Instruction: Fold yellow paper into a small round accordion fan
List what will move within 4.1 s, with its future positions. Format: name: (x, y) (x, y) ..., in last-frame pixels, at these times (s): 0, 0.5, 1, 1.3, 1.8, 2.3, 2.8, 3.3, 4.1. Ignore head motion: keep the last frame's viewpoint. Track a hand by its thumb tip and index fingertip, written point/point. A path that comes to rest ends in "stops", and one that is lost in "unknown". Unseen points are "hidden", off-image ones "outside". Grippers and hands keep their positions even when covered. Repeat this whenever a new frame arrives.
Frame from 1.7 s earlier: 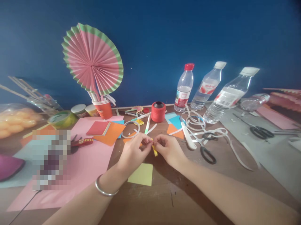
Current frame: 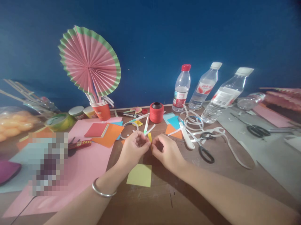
left hand: (150, 143)/(144, 141) (149, 143)/(144, 141) (150, 144)/(145, 143) (147, 140)/(141, 139) (149, 142)/(143, 140) (147, 140)/(142, 139) (147, 139)/(140, 139) (146, 139)/(138, 139) (143, 137)/(137, 139)
right hand: (155, 146)/(155, 147) (154, 145)/(153, 145) (155, 147)/(156, 148) (157, 146)/(156, 147) (155, 143)/(155, 146) (157, 144)/(155, 146) (157, 144)/(156, 145) (159, 144)/(157, 145) (158, 139)/(156, 135)

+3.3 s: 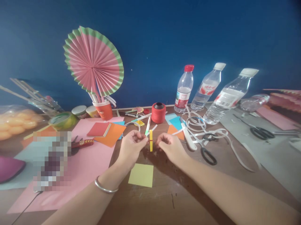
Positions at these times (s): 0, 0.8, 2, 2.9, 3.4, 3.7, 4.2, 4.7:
pleated yellow paper strip: (151, 141) (150, 139) (154, 145) (155, 149) (156, 152) (157, 152) (157, 151) (156, 147)
left hand: (148, 139)/(140, 139) (146, 137)/(139, 139) (151, 143)/(147, 144) (149, 144)/(149, 146) (150, 143)/(151, 141) (149, 143)/(153, 143) stops
right hand: (161, 144)/(159, 145) (160, 140)/(159, 135) (158, 142)/(156, 144) (157, 144)/(156, 147) stops

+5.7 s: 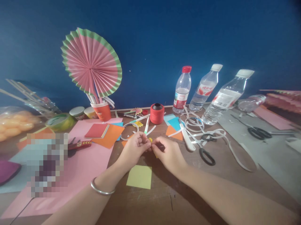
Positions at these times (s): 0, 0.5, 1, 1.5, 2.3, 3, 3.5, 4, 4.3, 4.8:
pleated yellow paper strip: (151, 141) (153, 149) (153, 145) (154, 143) (153, 143) (153, 142) (154, 142) (155, 142) (155, 142) (150, 144)
left hand: (151, 144)/(147, 141) (151, 143)/(147, 141) (150, 141)/(145, 138) (148, 140)/(145, 138) (148, 143)/(151, 144) (148, 143)/(150, 143) (147, 143)/(149, 144) (147, 147)/(149, 149) (146, 148)/(148, 151) (146, 143)/(148, 144)
right hand: (155, 146)/(153, 149) (156, 146)/(154, 146) (156, 143)/(155, 144) (157, 140)/(156, 142) (156, 141)/(156, 143) (156, 140)/(157, 142) (158, 138)/(158, 140) (158, 136)/(160, 138) (158, 135)/(160, 138) (157, 142)/(155, 143)

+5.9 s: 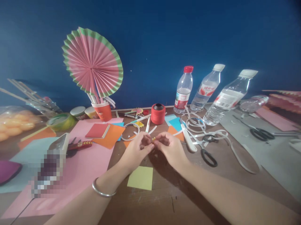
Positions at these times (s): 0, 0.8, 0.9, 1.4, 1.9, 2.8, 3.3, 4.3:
pleated yellow paper strip: (153, 139) (149, 143) (149, 142) (147, 144) (148, 145) (147, 141) stops
right hand: (156, 142)/(157, 140) (162, 141)/(159, 134) (159, 145)/(155, 136) (153, 146)/(150, 144) (156, 142)/(153, 143) (159, 143)/(158, 129) (153, 146)/(152, 134) (157, 143)/(153, 143)

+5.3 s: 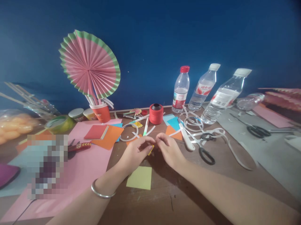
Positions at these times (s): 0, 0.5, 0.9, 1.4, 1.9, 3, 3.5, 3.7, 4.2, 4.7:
pleated yellow paper strip: (151, 150) (150, 152) (148, 149) (149, 145) (148, 146) (146, 147) (147, 149) stops
black-handled scissors: (201, 145) (201, 145) (201, 145) (203, 148) (205, 147) (168, 142) (165, 146) (163, 146) (162, 147) (160, 146)
white utility knife: (187, 137) (187, 137) (187, 137) (187, 137) (180, 135) (183, 134) stops
left hand: (151, 147)/(155, 144) (151, 149)/(158, 146) (150, 146)/(155, 142) (150, 148)/(152, 138) (150, 148)/(152, 139) (150, 149)/(150, 137) (151, 151)/(151, 141) (151, 151)/(152, 142) (149, 146)/(148, 145) (150, 146)/(149, 144)
right hand: (159, 140)/(158, 145) (159, 142)/(158, 145) (176, 126)/(173, 120) (212, 153)/(206, 142) (215, 150)/(219, 152) (174, 150)/(184, 154) (169, 153)/(177, 155) (168, 154)/(175, 157) (167, 153)/(175, 158) (165, 153)/(172, 154)

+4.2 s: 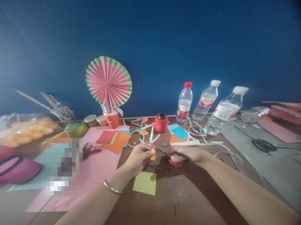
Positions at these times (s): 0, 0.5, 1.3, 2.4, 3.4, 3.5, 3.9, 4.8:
pleated yellow paper strip: (153, 157) (152, 156) (153, 157) (151, 155) (154, 157) (156, 154) (160, 151) (161, 152)
black-handled scissors: (167, 154) (166, 153) (167, 154) (186, 153) stops
left hand: (156, 152)/(155, 151) (157, 153)/(156, 150) (157, 154)/(156, 152) (158, 152)/(153, 143) (157, 158)/(154, 154) (158, 158)/(156, 154) (160, 162)/(159, 153) (157, 157)/(159, 152)
right hand: (172, 160)/(179, 165) (170, 159)/(176, 161) (170, 161)/(181, 165) (157, 152)/(155, 147) (156, 160)/(154, 152) (159, 154)/(157, 153) (162, 148)/(161, 149) (162, 148)/(162, 151)

